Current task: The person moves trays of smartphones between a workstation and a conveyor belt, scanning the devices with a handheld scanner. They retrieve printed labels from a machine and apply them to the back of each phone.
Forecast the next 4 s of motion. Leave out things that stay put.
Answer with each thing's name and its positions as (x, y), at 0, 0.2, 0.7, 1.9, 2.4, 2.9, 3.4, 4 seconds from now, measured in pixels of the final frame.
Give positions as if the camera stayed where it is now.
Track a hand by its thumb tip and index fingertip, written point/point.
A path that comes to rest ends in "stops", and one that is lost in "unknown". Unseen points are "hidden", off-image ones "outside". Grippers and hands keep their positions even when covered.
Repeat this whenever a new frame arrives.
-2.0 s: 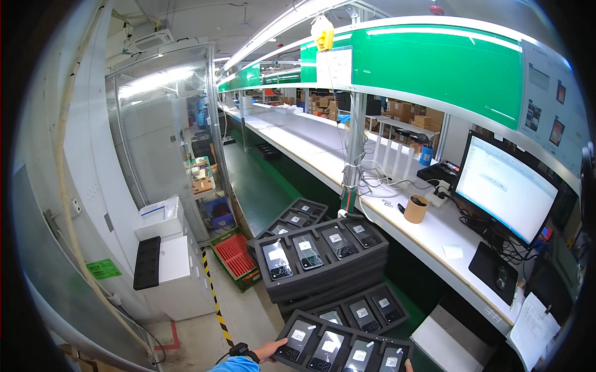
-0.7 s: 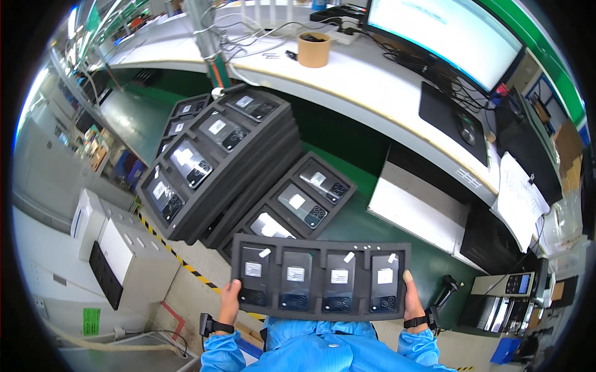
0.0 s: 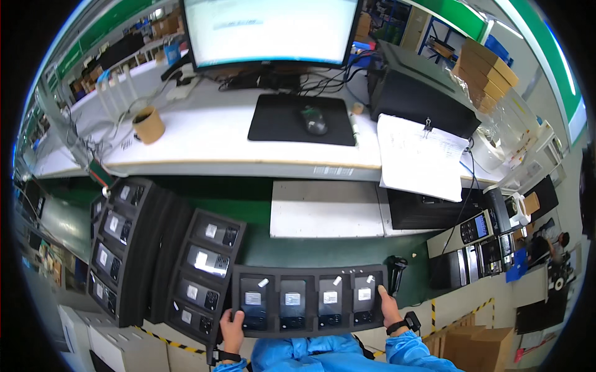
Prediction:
black foam phone tray: (309, 299) (323, 287) (318, 280) stops
dark smartphone with sticker: (364, 298) (368, 288) (359, 277) (359, 277) (359, 277) (356, 274) stops
dark smartphone with sticker: (330, 302) (337, 289) (333, 280) stops
dark smartphone with sticker: (292, 304) (302, 289) (297, 282) stops
dark smartphone with sticker: (253, 303) (270, 287) (266, 282) stops
left hand: (240, 313)/(239, 313) (255, 292)/(252, 298) (277, 297)/(257, 290) (306, 286)/(287, 274) (304, 284)/(285, 274) (363, 296)/(357, 278) (357, 291)/(349, 267) (360, 290)/(348, 264)
right hand: (380, 287)/(374, 293) (381, 277)/(375, 282) (388, 274)/(402, 268) (386, 283)/(392, 281) (384, 277)/(388, 276) (411, 285)/(403, 289) (407, 268)/(405, 277) (379, 275)/(389, 270)

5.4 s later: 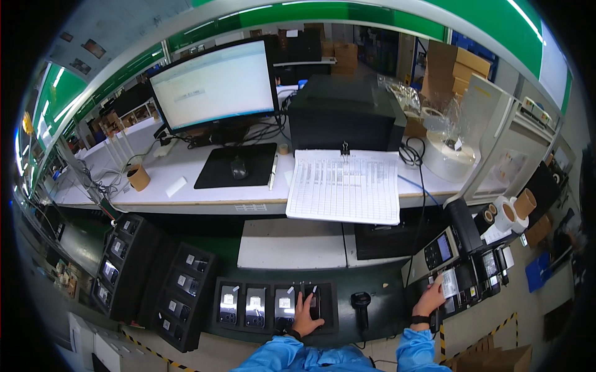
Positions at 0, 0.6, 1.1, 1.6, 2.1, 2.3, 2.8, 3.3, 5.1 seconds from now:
white printed label: (449, 283) (443, 286) (434, 304) (325, 316) (323, 321) (321, 321) (324, 315) (329, 318) (329, 318)
left hand: (323, 322)/(311, 294) (315, 323)/(307, 294) (314, 323)/(306, 294) (320, 322)/(309, 294) (319, 321)/(308, 294) (312, 321)/(304, 294) (320, 320)/(308, 295) (296, 327)/(285, 312) (297, 321)/(284, 304)
right hand: (442, 276)/(434, 282) (417, 289)/(418, 286) (417, 303)/(410, 305) (329, 326)/(331, 331) (343, 327)/(349, 329) (324, 333)/(332, 323) (330, 322)/(335, 319) (351, 305)/(353, 307) (362, 310)/(363, 306)

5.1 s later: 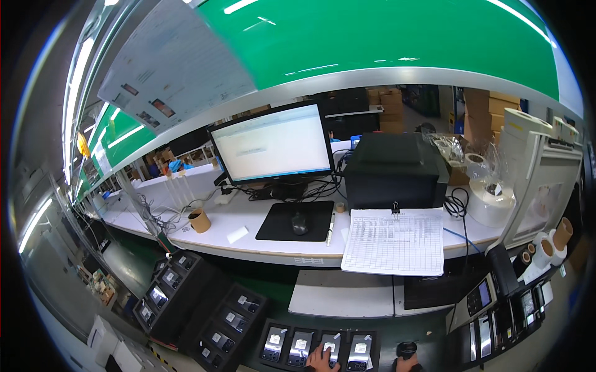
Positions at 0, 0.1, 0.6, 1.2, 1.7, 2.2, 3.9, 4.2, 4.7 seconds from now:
black handheld barcode scanner: (406, 352) (406, 353) (406, 351) hidden hidden hidden (406, 352) (408, 351) (321, 356)
left hand: (338, 364)/(328, 348) (338, 364)/(327, 348) (339, 365)/(328, 348) (342, 359)/(331, 345) (331, 358)/(326, 345) (334, 357)/(328, 346) (343, 370)/(330, 355) (336, 368)/(327, 353) outside/(313, 368)
right hand: (404, 357)/(405, 354) (403, 357)/(404, 355) (405, 358)/(407, 356) (408, 351)/(424, 345) (476, 322)/(474, 320) (474, 318)/(475, 316) (398, 356)/(406, 356) (406, 352)/(420, 344) (316, 360)/(330, 348)

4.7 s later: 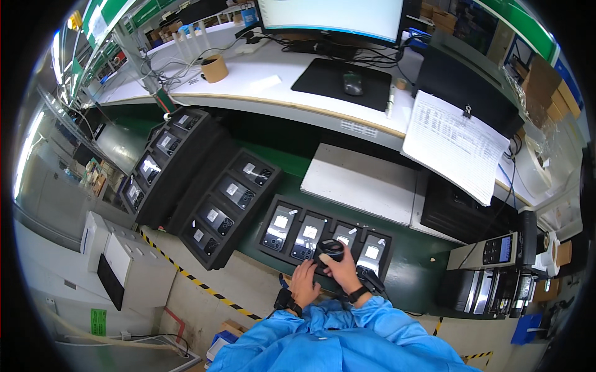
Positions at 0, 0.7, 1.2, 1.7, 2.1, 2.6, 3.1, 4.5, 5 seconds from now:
black handheld barcode scanner: (330, 252) (372, 240) (409, 275) (410, 273) (409, 270) (408, 269) (409, 267) (408, 272) (408, 272)
dark smartphone with sticker: (307, 237) (307, 237) (307, 237) (310, 235) (310, 232) (318, 223) (314, 225) (312, 233) (315, 234)
left hand: (317, 284)/(315, 265) (314, 265)/(313, 245) (306, 268)/(312, 250) (312, 260)/(307, 246) (314, 249)/(300, 240) (318, 238)/(304, 230) (312, 241)/(300, 225) (311, 253)/(303, 242) (318, 257)/(307, 243)
right hand: (324, 257)/(339, 244) (360, 252)/(382, 246) (405, 273)/(416, 268) (405, 277)/(419, 270) (404, 278)/(417, 271) (402, 276)/(415, 270) (399, 270)/(419, 267) (361, 272)/(358, 272) (364, 265)/(373, 261)

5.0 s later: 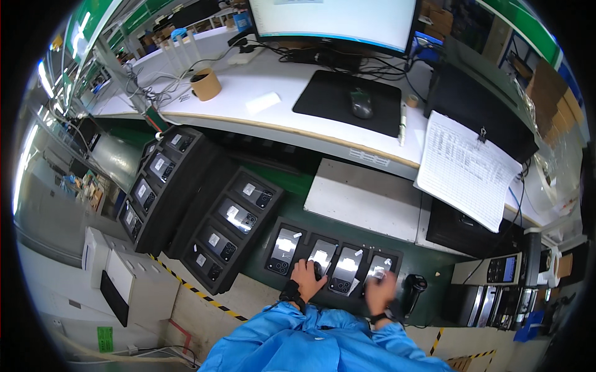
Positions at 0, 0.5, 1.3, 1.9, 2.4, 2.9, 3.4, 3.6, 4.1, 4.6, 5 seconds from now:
black foam phone tray: hidden (265, 147) (265, 147) (276, 165) (269, 172) (262, 169) (246, 198) (228, 213) (234, 218) (236, 223) (224, 221)
black handheld barcode scanner: (413, 288) (379, 268) (327, 267) (412, 312) (411, 309) (407, 267) (409, 271) (410, 272) stops
left hand: (324, 278)/(313, 263) (322, 276)/(310, 262) (286, 242)/(280, 228) (304, 169)/(304, 175) (288, 160)/(295, 164) (248, 174)/(262, 174) (217, 228)/(228, 224) (196, 243)/(210, 237) (185, 253)/(187, 258) (180, 257)/(181, 262) (249, 272)/(249, 267)
right hand: (370, 282)/(379, 278) (372, 276)/(385, 266) (324, 276)/(345, 262) (405, 313)/(421, 311) (405, 312)/(420, 307) (391, 271)/(405, 261) (293, 255)/(301, 249) (300, 253)/(305, 249) (309, 238)/(316, 233) (319, 268)/(323, 262) (435, 296)/(435, 295)

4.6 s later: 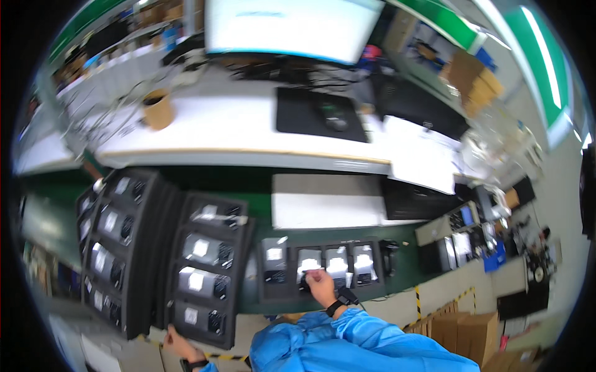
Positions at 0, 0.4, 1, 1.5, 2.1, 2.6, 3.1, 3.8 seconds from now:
dark smartphone with sticker: (364, 263) (364, 263) (364, 263) (364, 263) (364, 263) (364, 263) (364, 263) (370, 246)
dark smartphone with sticker: (337, 266) (337, 266) (337, 266) (337, 266) (337, 266) (337, 266) (337, 266) (339, 254)
white printed label: (373, 275) (373, 275) (373, 275) (373, 275) (373, 275) (373, 275) (373, 275) (380, 252)
white printed label: (320, 279) (320, 279) (320, 279) (320, 279) (320, 279) (320, 279) (320, 279) (324, 266)
white printed label: hidden (458, 245) (411, 258) (357, 269) (282, 279) (285, 284) (291, 280) (299, 276)
left hand: (166, 325)/(168, 329) (257, 309)/(254, 305) (282, 285)/(258, 277) (276, 273)/(256, 271) (268, 274)/(259, 270) (278, 289)/(272, 287) (276, 274)/(268, 278) (255, 274)/(250, 280)
right hand: (307, 278)/(308, 272) (412, 261)/(412, 260) (446, 238)/(446, 235) (345, 279)/(343, 284) (282, 290)/(283, 296) (286, 297)/(294, 304) (376, 277)/(381, 271) (376, 262)/(380, 255)

